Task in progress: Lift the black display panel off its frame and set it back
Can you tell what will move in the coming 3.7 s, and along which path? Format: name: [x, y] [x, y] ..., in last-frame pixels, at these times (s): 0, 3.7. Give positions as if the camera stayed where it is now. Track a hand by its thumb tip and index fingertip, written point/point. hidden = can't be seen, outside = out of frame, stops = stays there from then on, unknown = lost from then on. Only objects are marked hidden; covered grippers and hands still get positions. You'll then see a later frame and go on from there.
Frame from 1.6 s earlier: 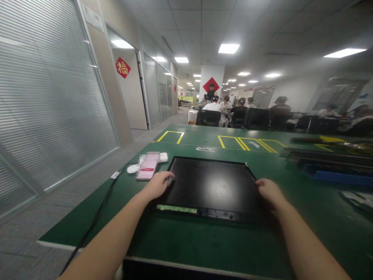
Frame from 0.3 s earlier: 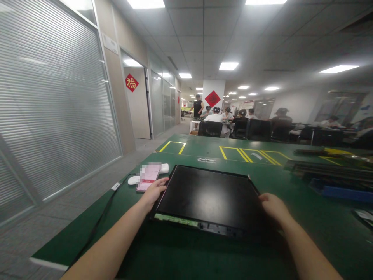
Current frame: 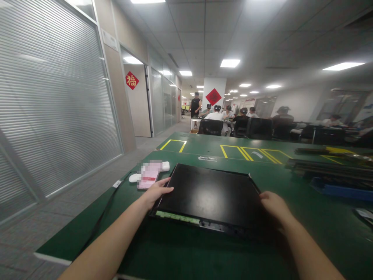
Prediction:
black display panel: [211, 194] [287, 187]
black frame with green circuit strip: [207, 223] [214, 228]
left hand: [175, 189]/[172, 178] [177, 197]/[180, 190]
right hand: [263, 202]/[258, 199] [295, 196]/[298, 195]

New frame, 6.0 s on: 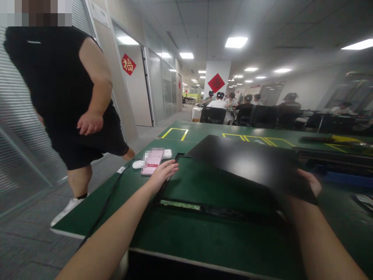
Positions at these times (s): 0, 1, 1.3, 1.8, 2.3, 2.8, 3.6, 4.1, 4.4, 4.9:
black display panel: [248, 163] [223, 167] [223, 162] [224, 160] [218, 173] stops
left hand: [175, 164]/[176, 161] [174, 168]/[176, 157] [174, 166]/[174, 156] [175, 167]/[175, 155] [180, 176]/[178, 167] [180, 177]/[180, 164] [179, 179]/[178, 164] stops
right hand: [296, 172]/[294, 167] [271, 174]/[268, 172] unknown

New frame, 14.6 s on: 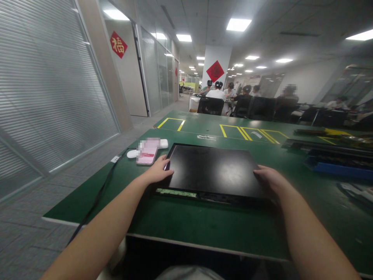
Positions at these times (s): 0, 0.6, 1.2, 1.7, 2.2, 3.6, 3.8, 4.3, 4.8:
left hand: [174, 171]/[171, 161] [174, 171]/[171, 161] [174, 171]/[171, 161] [174, 171]/[171, 161] [174, 171]/[171, 161] [165, 164]/[170, 162] [166, 161]/[171, 160] [169, 159]/[168, 154] [174, 163]/[170, 155]
right hand: [253, 172]/[250, 165] [253, 172]/[251, 166] [254, 169]/[254, 166] [253, 171]/[252, 168] [249, 173]/[248, 170] [256, 176]/[255, 173] stops

